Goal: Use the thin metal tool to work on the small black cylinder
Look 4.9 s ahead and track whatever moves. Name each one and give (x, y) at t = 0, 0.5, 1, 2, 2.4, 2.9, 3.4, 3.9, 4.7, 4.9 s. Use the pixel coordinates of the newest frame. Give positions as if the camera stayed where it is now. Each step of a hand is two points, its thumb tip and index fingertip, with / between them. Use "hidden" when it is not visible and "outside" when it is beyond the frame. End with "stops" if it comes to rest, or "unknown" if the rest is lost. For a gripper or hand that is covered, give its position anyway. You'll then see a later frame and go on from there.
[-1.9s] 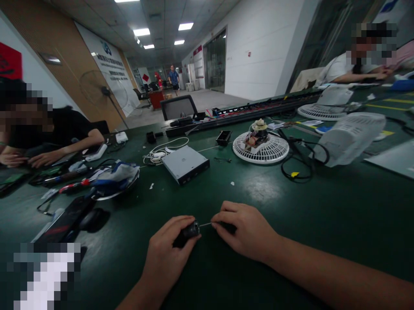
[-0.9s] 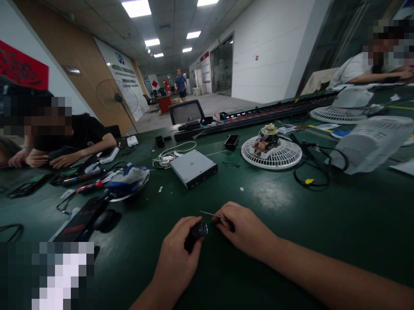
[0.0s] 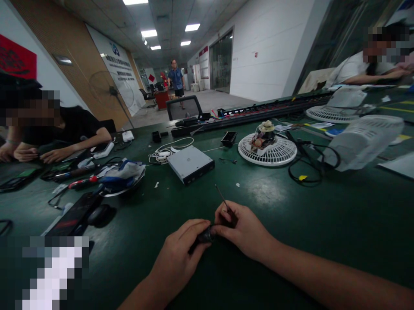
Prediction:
small black cylinder: (204, 237) (187, 223) (193, 227) (194, 229) (189, 225) (198, 225) (204, 231) (206, 234) (202, 233) (202, 234)
thin metal tool with dark handle: (228, 208) (221, 211) (219, 218) (222, 220) (226, 208) (221, 209) (217, 199) (214, 204) (219, 223) (217, 227)
small round metallic insert: (213, 232) (195, 217) (199, 223) (205, 222) (200, 205) (200, 205) (207, 206) hidden hidden hidden
left hand: (205, 241)/(214, 226) (191, 225)/(193, 211) (194, 228)/(199, 215) (195, 231)/(201, 217) (188, 227)/(194, 213) (193, 231)/(205, 218) (200, 237)/(213, 223) (201, 240)/(216, 224) (200, 237)/(210, 225) (201, 240)/(212, 227)
right hand: (214, 231)/(229, 222) (228, 215)/(223, 213) (226, 215)/(220, 218) (225, 220)/(219, 222) (226, 210)/(228, 214) (222, 212)/(213, 200) (212, 205)/(207, 195) (211, 208)/(211, 211) (211, 229)/(209, 231) (213, 233)/(212, 233)

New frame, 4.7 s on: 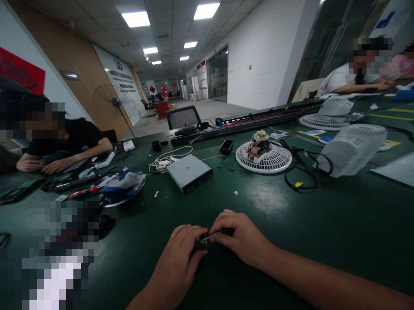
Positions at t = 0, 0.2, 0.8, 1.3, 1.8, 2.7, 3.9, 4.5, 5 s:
small black cylinder: (201, 244) (201, 244) (201, 254) (183, 233) (193, 239) (186, 235) (200, 254) (203, 257) (203, 253)
thin metal tool with dark handle: (217, 232) (216, 237) (220, 247) (219, 222) (220, 225) (224, 243) (221, 235) (221, 226) (220, 227)
small round metallic insert: hidden hidden hidden (193, 227) (202, 236) hidden (210, 244) (212, 253) (200, 237)
left hand: (199, 248)/(208, 235) (200, 251)/(210, 237) (200, 255)/(212, 250) (189, 235)/(187, 223) (195, 242)/(199, 231) (189, 238)/(191, 225) (205, 257)/(211, 247) (205, 258)/(210, 262) (206, 257)/(211, 259)
right hand: (210, 239)/(207, 241) (212, 243)/(211, 243) (207, 251)/(211, 242) (225, 224)/(219, 225) (224, 227)/(217, 228) (223, 253)/(220, 243) (213, 251)/(214, 246) (213, 255)/(215, 240) (213, 251)/(214, 241)

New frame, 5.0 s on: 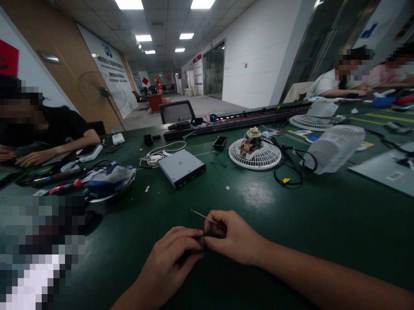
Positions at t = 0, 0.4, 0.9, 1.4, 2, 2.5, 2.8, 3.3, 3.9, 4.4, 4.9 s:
small black cylinder: (194, 246) (175, 226) (182, 234) (182, 234) (181, 232) (190, 243) (192, 248) stops
thin metal tool with dark handle: (212, 221) (207, 217) (211, 219) (212, 222) (212, 246) (208, 235) (211, 231) (213, 243) (219, 257) (215, 255) (215, 257)
small round metallic insert: (191, 231) (183, 221) (192, 229) (208, 242) hidden hidden hidden hidden (202, 241) stops
left hand: (197, 250)/(202, 252) (179, 228)/(177, 215) (185, 236)/(190, 224) (184, 234)/(190, 224) (181, 234)/(187, 222) (195, 246)/(198, 231) (197, 251)/(202, 237) (197, 252)/(201, 242) (197, 251)/(199, 244) stops
right hand: (204, 244)/(204, 234) (212, 220)/(204, 217) (214, 221)/(206, 219) (212, 224)/(210, 225) (210, 256)/(208, 248) (203, 239)/(199, 240) (204, 246)/(206, 241) (206, 243)/(204, 242) (207, 240)/(204, 242) (205, 241)/(203, 241) (207, 238)/(207, 241)

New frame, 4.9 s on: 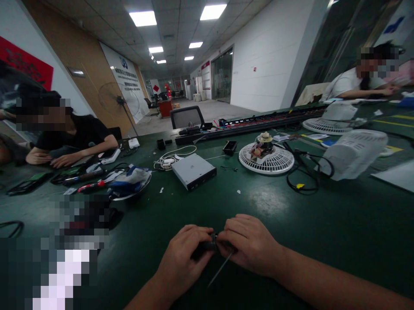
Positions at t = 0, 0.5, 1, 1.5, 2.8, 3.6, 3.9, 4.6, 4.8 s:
small black cylinder: (205, 246) (204, 243) (206, 241) (205, 246) (190, 227) (195, 230) (199, 232) (192, 227) (192, 227)
thin metal tool with dark handle: (229, 257) (231, 249) (233, 250) (235, 257) (224, 222) (222, 220) (224, 222) (223, 234) (221, 235)
small round metallic insert: (215, 239) (213, 236) (215, 238) (215, 241) (197, 221) (203, 225) (206, 229) (208, 220) (209, 223)
left hand: (210, 247)/(213, 243) (209, 244)/(212, 240) (206, 243)/(211, 239) (209, 248)/(213, 243) (195, 229)/(191, 218) (196, 233)/(197, 224) (198, 236)/(202, 226) (194, 231)/(198, 218) (192, 229)/(197, 214)
right hand: (221, 238)/(220, 241) (221, 237)/(217, 237) (217, 246)/(220, 244) (220, 246)/(217, 248) (228, 226)/(221, 220) (227, 222)/(216, 219) (227, 224)/(219, 223) (216, 219)/(203, 213) (215, 225)/(206, 222)

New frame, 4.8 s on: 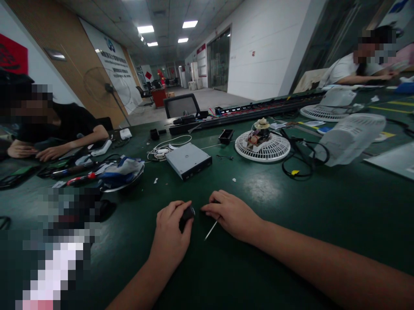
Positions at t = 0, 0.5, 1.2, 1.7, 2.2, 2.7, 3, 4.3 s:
small black cylinder: (187, 215) (195, 221) (201, 234) (203, 236) (197, 224) (188, 217) (189, 217) (200, 222)
thin metal tool with dark handle: (216, 222) (229, 232) (226, 232) (222, 225) (214, 203) (216, 207) (217, 208) (215, 203)
small round metallic insert: (203, 211) (206, 218) hidden hidden (205, 220) (196, 212) (198, 213) (205, 221)
left hand: (187, 218)/(191, 203) (196, 224)/(202, 209) (204, 233)/(215, 224) (208, 238)/(216, 227) (200, 226)/(203, 214) (191, 219)/(193, 207) (192, 219)/(196, 208) (195, 221)/(202, 213)
right hand: (210, 213)/(201, 210) (210, 222)/(207, 218) (211, 231)/(211, 225) (210, 233)/(211, 227) (214, 214)/(212, 204) (219, 209)/(212, 208) (219, 211)/(210, 210) (213, 229)/(221, 220)

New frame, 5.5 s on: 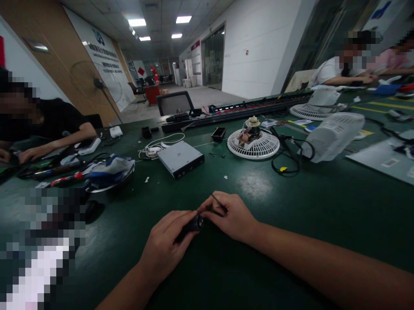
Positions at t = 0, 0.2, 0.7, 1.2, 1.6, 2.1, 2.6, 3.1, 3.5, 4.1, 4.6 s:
small black cylinder: (193, 225) (193, 226) (185, 220) (187, 221) (191, 225) (189, 223) (187, 221) (189, 223) (188, 221) (192, 223) (192, 223)
thin metal tool with dark handle: (220, 204) (217, 202) (220, 204) (227, 191) (222, 200) (221, 207) (223, 202) (221, 203) (222, 208) (226, 207) (226, 209)
small round metallic insert: (201, 221) (217, 232) (216, 220) (216, 210) (201, 218) (199, 217) (198, 216) (199, 218) (198, 215) (199, 218) (199, 219)
left hand: (194, 230)/(199, 215) (195, 230)/(199, 217) (187, 221)/(190, 206) (189, 223)/(193, 209) (195, 228)/(198, 214) (194, 226)/(194, 210) (192, 224)/(192, 208) (194, 227)/(195, 213) (192, 226)/(193, 210) (193, 227)/(197, 213) (193, 228)/(199, 215)
right hand: (205, 215)/(224, 214) (205, 215)/(223, 214) (219, 226)/(232, 213) (221, 213)/(235, 200) (203, 222)/(225, 213) (203, 220)/(225, 218) (201, 223)/(226, 214) (202, 228)/(225, 214) (202, 221)/(226, 218) stops

